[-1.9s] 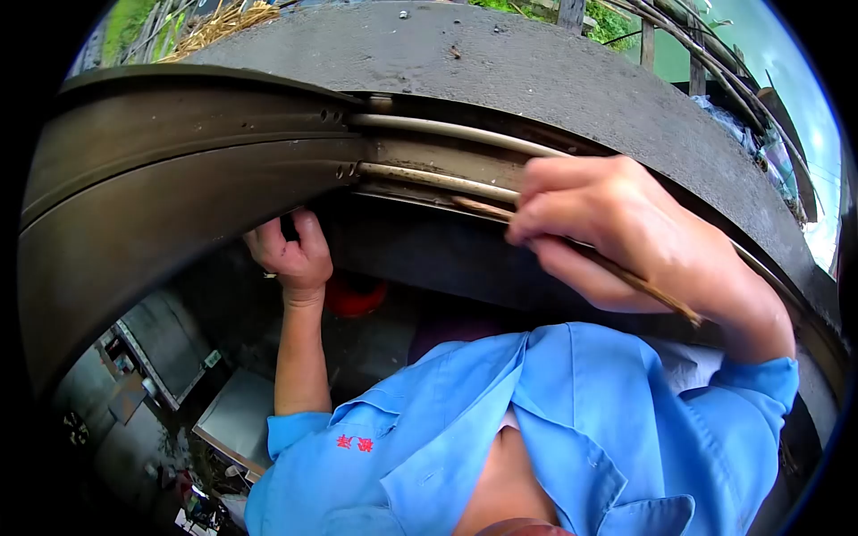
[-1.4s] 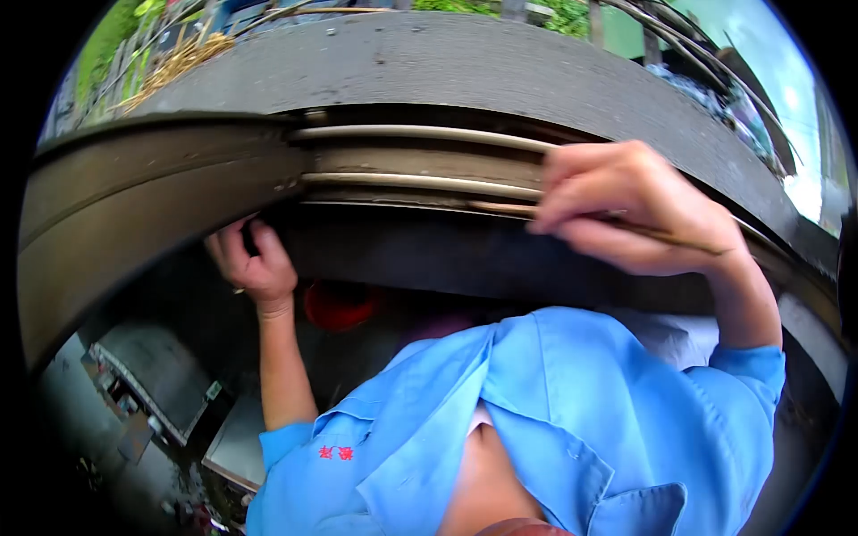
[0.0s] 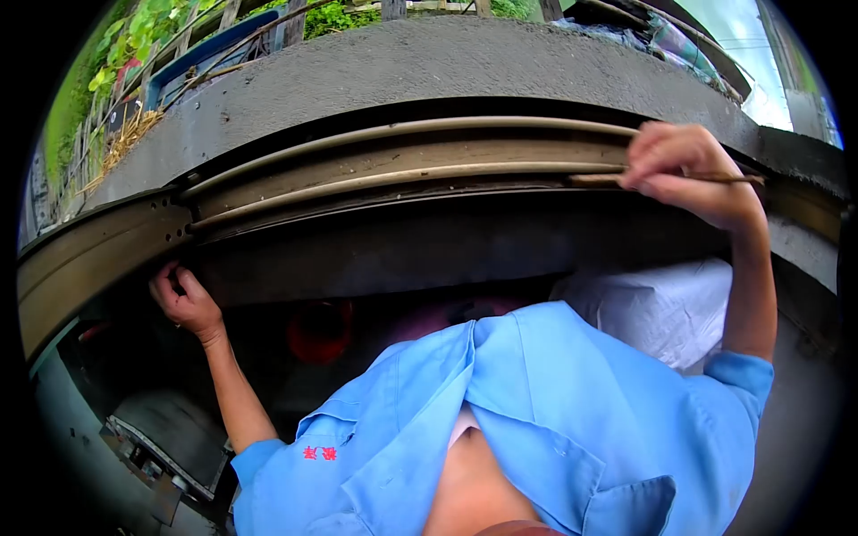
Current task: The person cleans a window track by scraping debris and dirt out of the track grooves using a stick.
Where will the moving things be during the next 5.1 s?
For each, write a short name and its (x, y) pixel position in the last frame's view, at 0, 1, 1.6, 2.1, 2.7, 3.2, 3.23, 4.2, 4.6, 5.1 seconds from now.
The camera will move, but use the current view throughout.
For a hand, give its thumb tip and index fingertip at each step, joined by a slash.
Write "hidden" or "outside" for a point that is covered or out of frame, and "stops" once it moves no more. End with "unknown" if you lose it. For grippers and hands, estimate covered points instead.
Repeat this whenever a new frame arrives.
thin brown wooden stick: (666, 178) (650, 185) (649, 176) (652, 163) (608, 190) (447, 204) (496, 204) (782, 220) (761, 201) (763, 204)
left hand: (176, 267)/(173, 260) (178, 275)/(176, 267) (178, 275)/(175, 265) (177, 276)/(176, 266) (177, 263)/(174, 254) (180, 257)/(176, 248) (179, 257)/(176, 248) (170, 265)/(167, 254) (169, 270)/(165, 261) (161, 279)/(153, 272)
right hand: (645, 194)/(625, 187) (627, 202)/(608, 189) (624, 193)/(603, 186) (649, 190)/(623, 186) (570, 189)/(555, 183) (419, 211)/(413, 203) (468, 206)/(460, 199) (769, 209)/(765, 203) (739, 198)/(735, 188) (742, 205)/(744, 204)

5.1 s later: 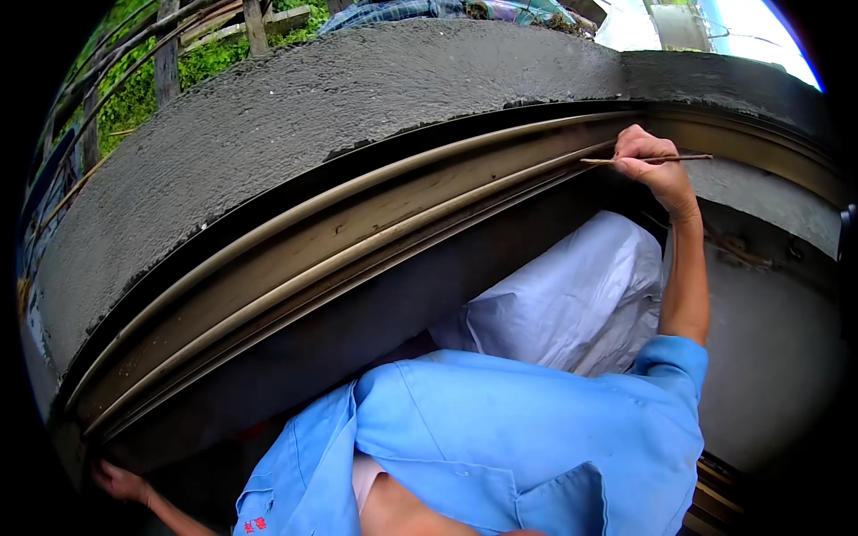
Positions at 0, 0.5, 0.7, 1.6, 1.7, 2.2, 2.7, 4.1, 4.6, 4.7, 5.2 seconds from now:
thin brown wooden stick: (648, 159) (640, 134) (641, 157) (624, 162) (643, 152) (635, 165) (551, 319) (492, 237) (580, 206) (539, 229) (159, 448)
left hand: (94, 458)/(87, 453) (93, 460)/(87, 459) (92, 459)/(85, 458) (87, 454)/(83, 455) (88, 456)/(84, 457) (89, 453)/(85, 456) (107, 460)/(100, 457) (97, 442)/(92, 442) stops
right hand: (617, 168)/(618, 165) (611, 155)/(608, 145) (604, 160)/(605, 152) (593, 169)/(593, 162) (604, 161)/(604, 155) (596, 171)/(597, 164) (480, 280)/(513, 293) (412, 241)/(452, 239) (526, 192)/(547, 202) (456, 223)/(485, 227) (128, 431)/(133, 428)

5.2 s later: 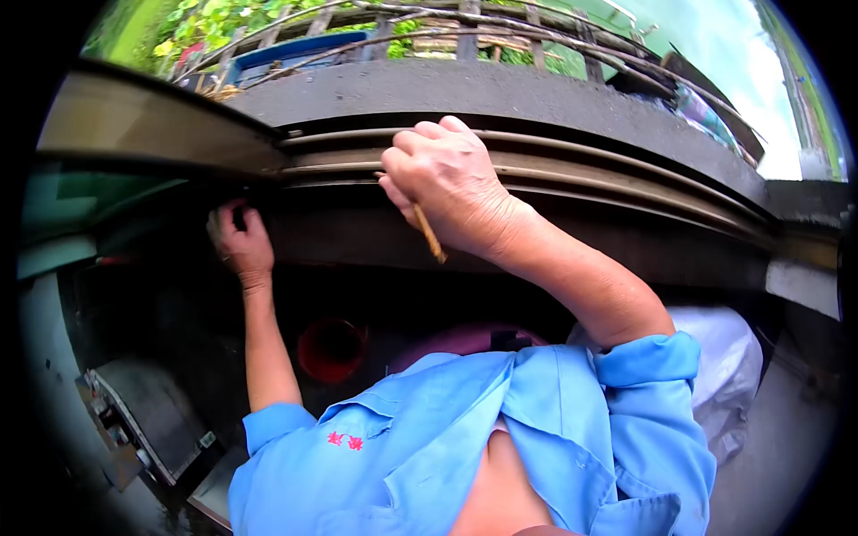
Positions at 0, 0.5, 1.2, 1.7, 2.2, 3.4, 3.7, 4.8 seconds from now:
thin brown wooden stick: (418, 214) (725, 247) (659, 212) (635, 187) (621, 202) (334, 151) (448, 99) (373, 225)
right hand: (403, 182)/(423, 180) (689, 226)/(701, 234) (596, 197)/(619, 201) (566, 193)/(590, 189) (556, 195)/(580, 188) (310, 148)/(327, 138) (381, 124)/(389, 116) (340, 191)/(330, 187)

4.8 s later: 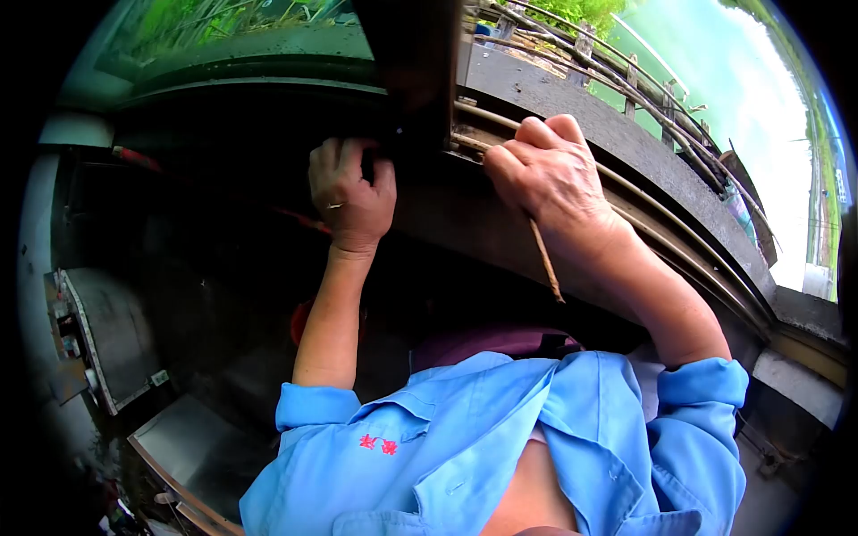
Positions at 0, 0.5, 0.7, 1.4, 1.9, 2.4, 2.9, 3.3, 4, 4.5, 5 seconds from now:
thin brown wooden stick: (535, 230) (601, 157) (553, 162) (508, 167) (538, 181) (531, 151) (498, 155) (600, 128) (512, 139) (525, 134) (730, 265)
right hand: (506, 182)/(503, 174) (555, 147)/(557, 140) (521, 147)/(507, 132) (481, 128)/(488, 119) (505, 144)/(514, 135) (502, 138)/(510, 126) (481, 127)/(485, 116) (558, 103)/(556, 100) (493, 119)/(491, 106) (502, 112)/(507, 102) (704, 238)/(713, 243)

